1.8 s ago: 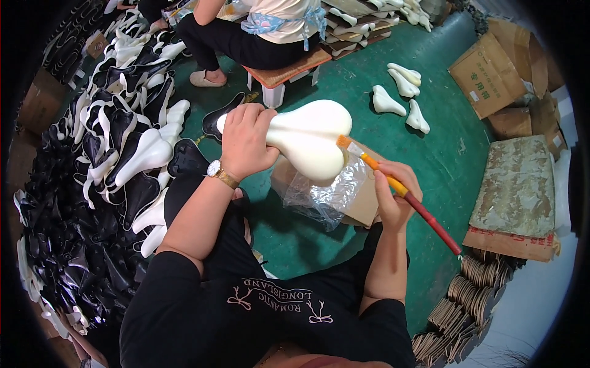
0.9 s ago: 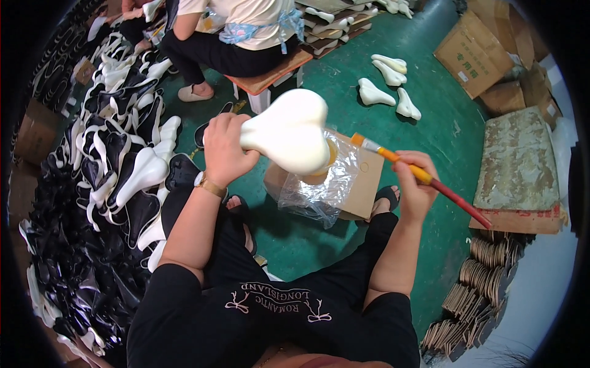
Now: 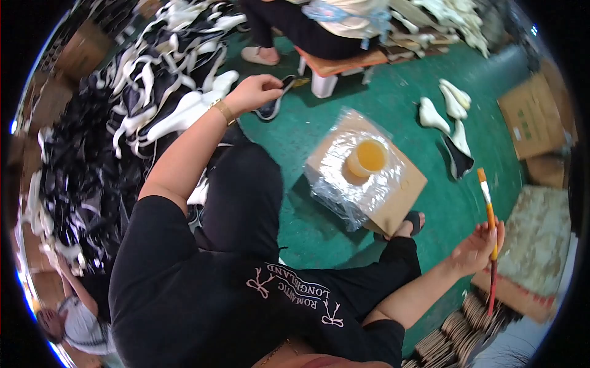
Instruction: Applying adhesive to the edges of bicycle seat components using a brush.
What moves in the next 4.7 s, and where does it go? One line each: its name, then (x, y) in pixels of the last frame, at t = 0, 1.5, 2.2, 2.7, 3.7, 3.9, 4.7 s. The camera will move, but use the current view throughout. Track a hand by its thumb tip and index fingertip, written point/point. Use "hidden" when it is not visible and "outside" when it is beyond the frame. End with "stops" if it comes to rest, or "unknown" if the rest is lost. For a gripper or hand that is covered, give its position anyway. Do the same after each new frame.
paintbrush with red and yellow handle: (492, 235) (437, 187) (404, 178) (423, 184) (430, 193) (429, 192) (434, 179)
white foam bicycle seat with black base: hidden (179, 81) (306, 92) (321, 166) (327, 154) (331, 151) (333, 133)
left hand: (278, 96)/(277, 90) (170, 91)/(183, 74) (285, 80)/(307, 101) (327, 151)/(337, 152) (325, 138)/(335, 139) (326, 145)/(338, 134) (321, 154)/(332, 118)
right hand: (494, 232)/(498, 220) (421, 175)/(424, 168) (385, 167)/(387, 161) (404, 168)/(405, 163) (405, 180)/(405, 176) (403, 179)/(404, 175) (413, 166)/(412, 163)

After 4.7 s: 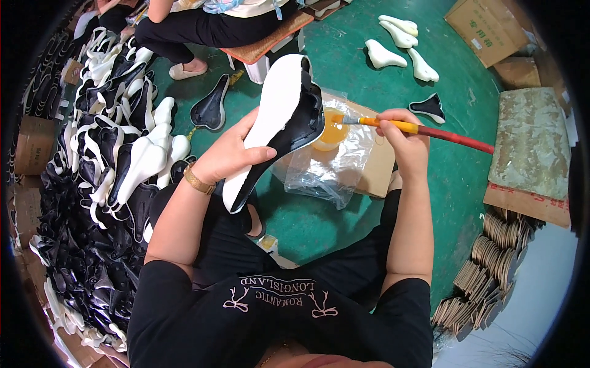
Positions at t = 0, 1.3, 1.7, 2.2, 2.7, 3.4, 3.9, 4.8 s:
paintbrush with red and yellow handle: (410, 129) (384, 131) (407, 131) (384, 154) (378, 168) (365, 178) (412, 135) (406, 141)
white foam bicycle seat with black base: (278, 124) (285, 117) (290, 116) (295, 110) (292, 103) (288, 92) (207, 102) (245, 172)
left hand: (273, 153)/(272, 107) (280, 150)/(274, 101) (286, 156)/(280, 99) (289, 111)/(290, 91) (283, 91)/(292, 80) (281, 86)/(285, 68) (221, 125)/(246, 91) (280, 151)/(290, 123)
right hand: (380, 123)/(379, 119) (357, 131)/(356, 127) (377, 124)/(376, 119) (348, 147)/(346, 141) (341, 163)/(339, 156) (341, 181)/(336, 176) (397, 125)/(398, 117) (369, 131)/(371, 126)

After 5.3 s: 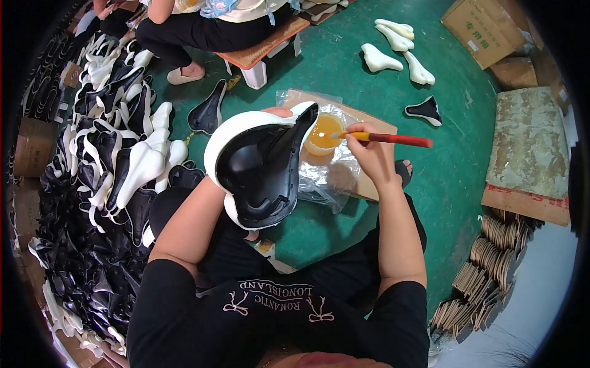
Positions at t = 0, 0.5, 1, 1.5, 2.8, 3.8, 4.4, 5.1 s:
paintbrush with red and yellow handle: (380, 138) (404, 131) (392, 146) (388, 148) (380, 171) (404, 140) (363, 149) (402, 141)
white foam bicycle seat with black base: (260, 166) (268, 175) (270, 170) (277, 161) (271, 129) (274, 122) (290, 123) (282, 113)
left hand: (274, 129)/(284, 118) (295, 152)/(305, 124) (291, 144)/(302, 120) (286, 138)/(298, 117) (259, 101)/(255, 80) (238, 127)/(241, 100) (256, 130)/(261, 102) (245, 124)/(248, 95)
right hand: (350, 136)/(351, 132) (371, 124)/(372, 121) (357, 150)/(357, 145) (359, 153)/(360, 147) (346, 172)/(347, 165) (377, 129)/(379, 122) (341, 136)/(339, 127) (381, 133)/(383, 126)

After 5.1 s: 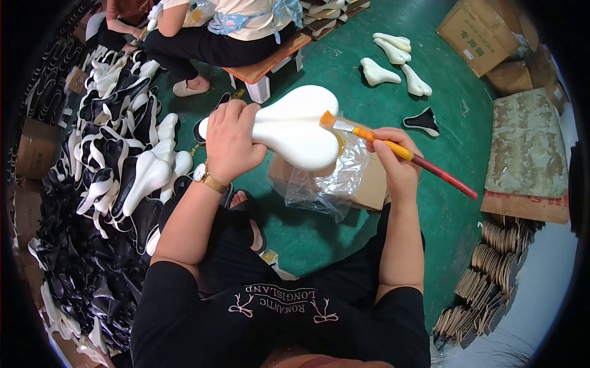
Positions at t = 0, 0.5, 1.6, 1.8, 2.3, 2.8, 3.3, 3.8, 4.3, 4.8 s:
paintbrush with red and yellow handle: (400, 151) (478, 182) (430, 125) (439, 137) (444, 152) (425, 151) (388, 153) (396, 149) (391, 155) (395, 158)
white foam bicycle seat with black base: (284, 127) (339, 65) (413, 107) stops
white foam bicycle seat with black base: hidden hidden (202, 245) (183, 237) (194, 216) (110, 162) (273, 168) (282, 174) (285, 170) (282, 160)
left hand: (254, 137)/(257, 109) (339, 109)/(329, 82) (208, 237)/(192, 225) (179, 236)/(169, 215) (198, 243)/(202, 230) (112, 184)/(133, 151) (256, 151)/(271, 169) (268, 164)/(281, 176) (269, 161)/(281, 169) (271, 169)/(280, 144)
right hand: (380, 144)/(383, 138) (475, 166)/(477, 160) (431, 122)/(427, 114) (437, 131)/(435, 123) (438, 140)/(435, 132) (412, 139)/(411, 132) (360, 149)/(362, 145) (374, 141)/(376, 137) (366, 147)/(369, 143) (365, 158)/(367, 154)

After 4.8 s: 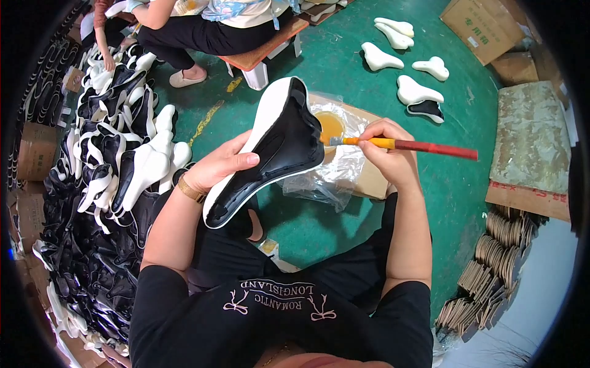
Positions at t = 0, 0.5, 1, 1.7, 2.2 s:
paintbrush with red and yellow handle: (396, 144) (388, 130) (397, 133) (371, 160) (373, 163)
white foam bicycle seat with black base: (275, 147) (274, 136) (281, 132) (294, 115) (292, 113)
left hand: (261, 157)/(273, 131) (268, 160)/(265, 118) (272, 173)/(269, 120) (285, 120)/(284, 97) (282, 115)/(284, 93)
right hand: (364, 144)/(367, 139) (361, 128)/(364, 124) (365, 129)/(369, 125) (338, 157)/(340, 154) (336, 160)/(338, 157)

